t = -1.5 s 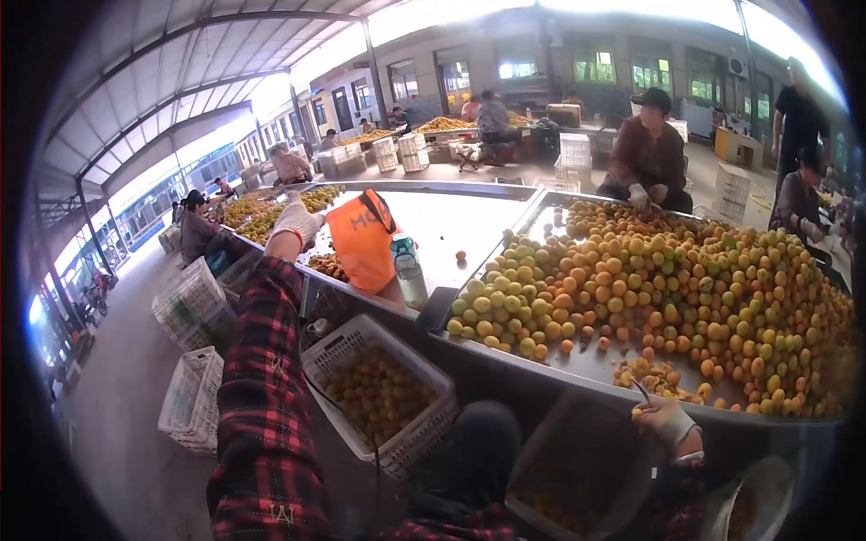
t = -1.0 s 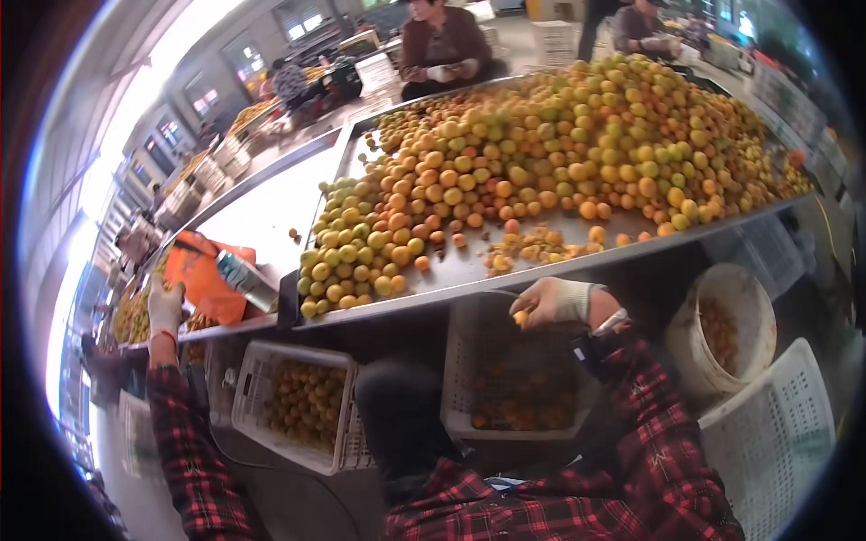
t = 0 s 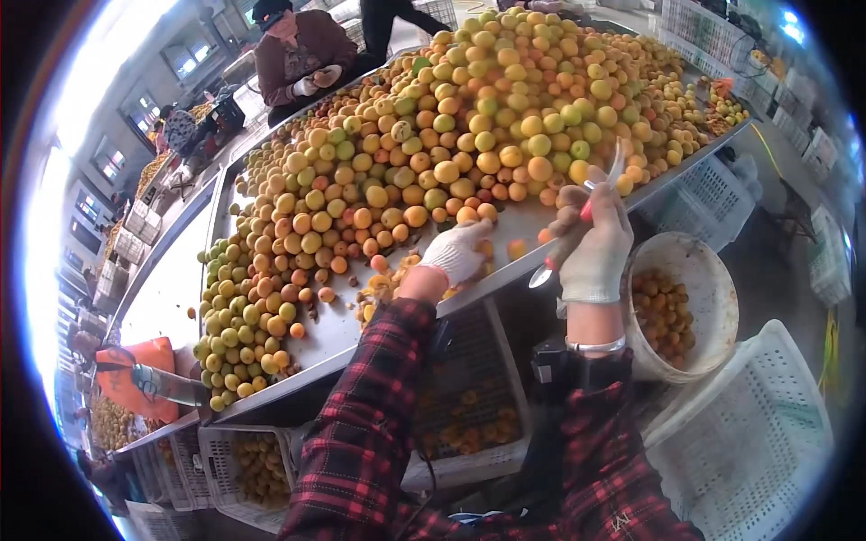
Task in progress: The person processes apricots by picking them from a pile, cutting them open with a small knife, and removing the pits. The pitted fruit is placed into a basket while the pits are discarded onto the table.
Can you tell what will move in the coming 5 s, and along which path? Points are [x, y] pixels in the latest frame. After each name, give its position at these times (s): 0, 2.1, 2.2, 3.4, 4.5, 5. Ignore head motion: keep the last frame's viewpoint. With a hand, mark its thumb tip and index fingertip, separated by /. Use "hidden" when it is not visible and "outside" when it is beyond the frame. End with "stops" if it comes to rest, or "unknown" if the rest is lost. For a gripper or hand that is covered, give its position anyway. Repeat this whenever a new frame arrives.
small curved knife: [599, 193] [355, 288] [356, 287] [359, 300] [358, 328] [358, 327]
yellow-orange apricot: [483, 249] [354, 320] [354, 319] [332, 317] [344, 319] [345, 319]
left hand: [483, 249]/[489, 223] [366, 331]/[362, 300] [366, 331]/[363, 301] [333, 320]/[338, 292] [335, 322]/[363, 312] [349, 327]/[359, 303]
right hand: [605, 182]/[590, 173] [367, 304]/[354, 289] [368, 303]/[354, 289] [374, 308]/[372, 318] [358, 344]/[365, 340] [360, 344]/[362, 338]

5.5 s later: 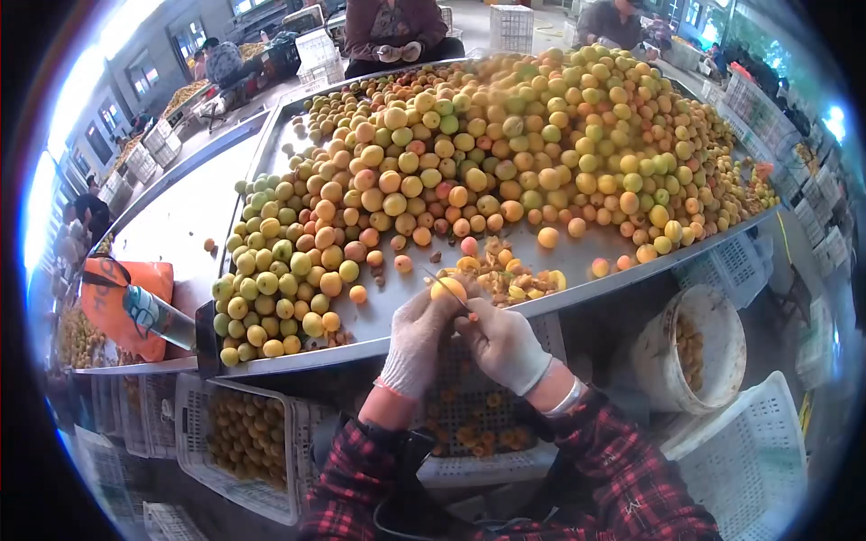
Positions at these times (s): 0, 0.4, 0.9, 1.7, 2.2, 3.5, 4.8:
small curved knife: [463, 304] [449, 298] [486, 274] [497, 277] [500, 265] [537, 255] [467, 275]
yellow-orange apricot: [448, 292] [443, 294] [465, 312] [483, 311] hidden hidden hidden
blushed orange apricot: [576, 227] [576, 227] [576, 227] [576, 227] [576, 227] [576, 227] [459, 281]
left hand: [448, 296]/[460, 283] [450, 299]/[451, 274] [471, 326]/[469, 281] [479, 336]/[479, 284] [478, 311]/[478, 278] [432, 276]/[422, 254] [460, 283]/[468, 263]
right hand: [458, 323]/[467, 315] [452, 319]/[441, 319] [489, 284]/[479, 306] [480, 304]/[477, 316] [472, 289]/[466, 296] [519, 265]/[524, 260] [474, 286]/[476, 270]

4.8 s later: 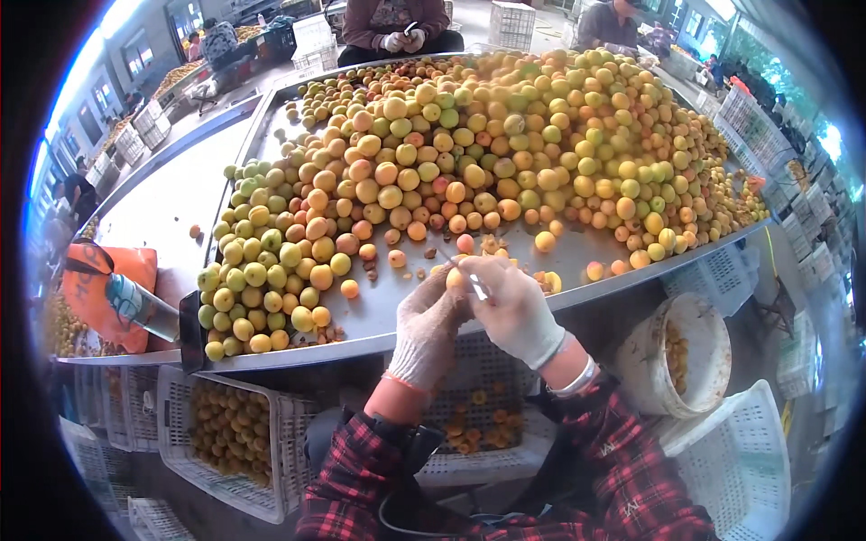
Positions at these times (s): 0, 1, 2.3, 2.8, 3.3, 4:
small curved knife: [467, 275] [475, 309] [478, 324] [459, 317] [500, 278] [513, 276]
blushed orange apricot: [456, 280] [462, 298] [459, 296] [452, 303] [446, 299] [468, 309]
left hand: [460, 283]/[467, 262] [457, 301]/[466, 282] [472, 314]/[472, 281] [465, 316]/[465, 283] [459, 318]/[453, 273] [459, 306]/[466, 269]
right hand: [474, 286]/[477, 269] [453, 334]/[449, 312] [455, 324]/[457, 312] [431, 344]/[421, 317] [473, 300]/[465, 318] [486, 294]/[476, 318]

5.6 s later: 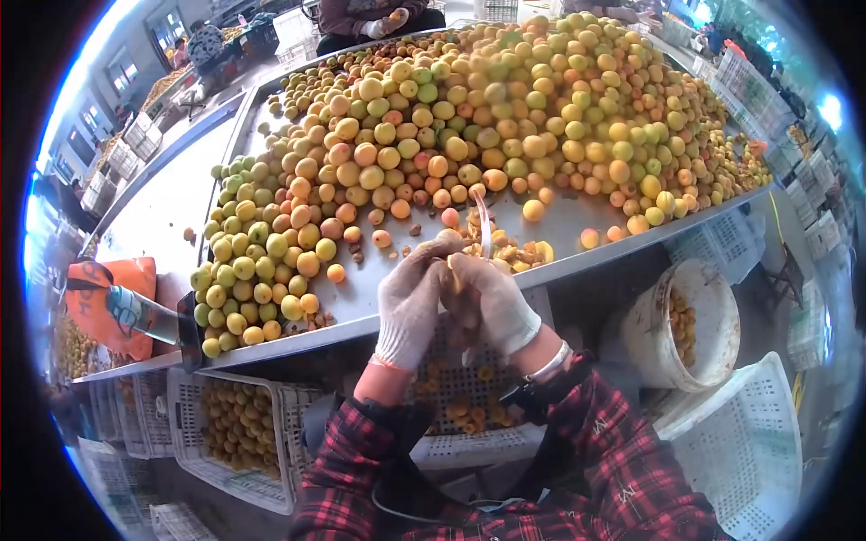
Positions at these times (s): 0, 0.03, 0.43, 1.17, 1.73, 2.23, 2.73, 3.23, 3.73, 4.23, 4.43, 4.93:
small curved knife: [486, 241] [485, 241] [494, 225] [507, 199] [464, 256] [461, 288] [457, 294] [448, 310] [440, 299] [423, 292] [416, 289] [458, 266]
golden apricot: [533, 211] [533, 211] [533, 211] [475, 226] [425, 265] [435, 286] [435, 285] [435, 290] [441, 283] [437, 287] [440, 285] [419, 271]
left hand: [442, 271]/[448, 246] [437, 264]/[442, 241] [424, 249]/[411, 220] [431, 266]/[423, 233] [443, 282]/[440, 243] [446, 304]/[447, 263] [452, 307]/[446, 261] [444, 306]/[439, 260] [437, 295]/[433, 252] [436, 298]/[436, 263] [436, 299]/[438, 262] [421, 283]/[418, 244]
right hand: [458, 259]/[450, 291] [456, 258]/[451, 290] [500, 240]/[504, 231] [482, 222]/[475, 217] [460, 272]/[452, 289] [441, 316]/[432, 296] [434, 314]/[430, 297] [431, 310]/[425, 291] [422, 307]/[420, 291] [419, 313]/[416, 309] [410, 322]/[409, 318] [437, 285]/[432, 292]

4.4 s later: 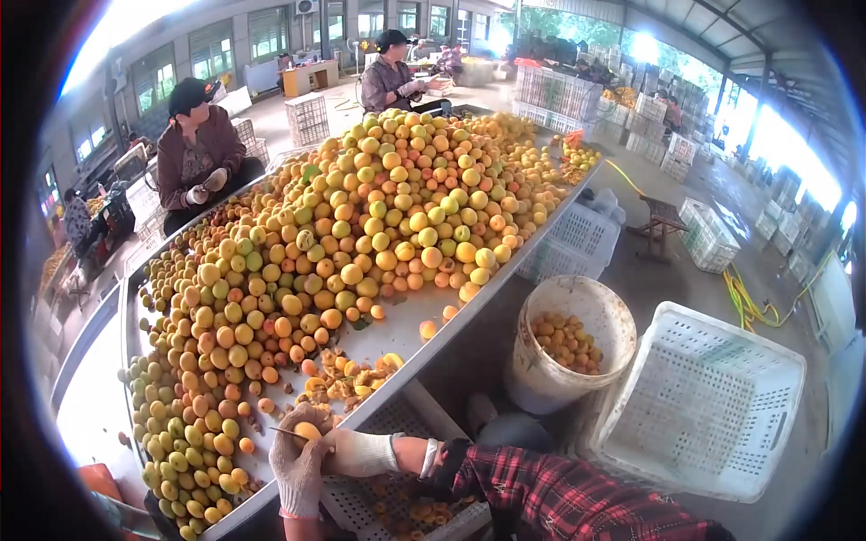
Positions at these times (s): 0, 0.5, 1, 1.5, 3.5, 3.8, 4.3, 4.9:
small curved knife: [306, 438] [326, 408] [325, 403] [327, 414] [299, 385] [297, 380] [295, 391] [299, 391]
golden apricot: [307, 434] [287, 430] hidden hidden [275, 402] [274, 399] [274, 409] [273, 400]
left hand: [320, 442]/[307, 413] [302, 435]/[285, 405] [339, 443]/[321, 411] [322, 446]/[320, 420] [290, 423]/[281, 390] [301, 425]/[284, 389] [294, 428]/[283, 394] [290, 418]/[283, 393]
right hand: [315, 465]/[314, 463] [317, 430]/[318, 437] [315, 425]/[319, 432] [324, 440]/[320, 428] [281, 407]/[284, 411] [279, 405]/[278, 407] [283, 407]/[280, 410] [278, 412]/[282, 417]

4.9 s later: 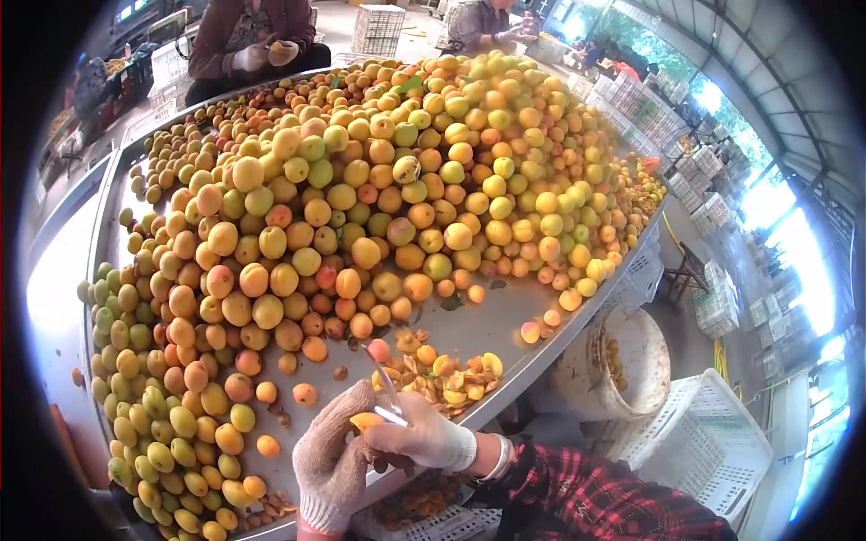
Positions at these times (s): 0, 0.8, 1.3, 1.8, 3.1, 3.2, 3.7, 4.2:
small curved knife: [394, 400] [409, 438] [451, 373] hidden [416, 353] [414, 353] [426, 347] [388, 409]
golden apricot: [367, 423] [388, 462] hidden hidden hidden hidden hidden hidden
small orange apricot: hidden hidden hidden hidden [383, 390] [381, 393] [363, 385] [361, 402]
left hand: [371, 436]/[358, 395] [334, 423]/[337, 399] [408, 443]/[405, 417] [368, 426]/[356, 390] [389, 406]/[365, 366] [386, 409]/[366, 369] [371, 400]/[348, 361] [367, 420]/[354, 374]
right hand: [363, 434]/[354, 431] [389, 457]/[390, 456] [427, 411]/[406, 402] [409, 340]/[419, 324] [387, 391]/[383, 383] [389, 393]/[380, 383] [403, 389]/[387, 380] [373, 445]/[371, 444]

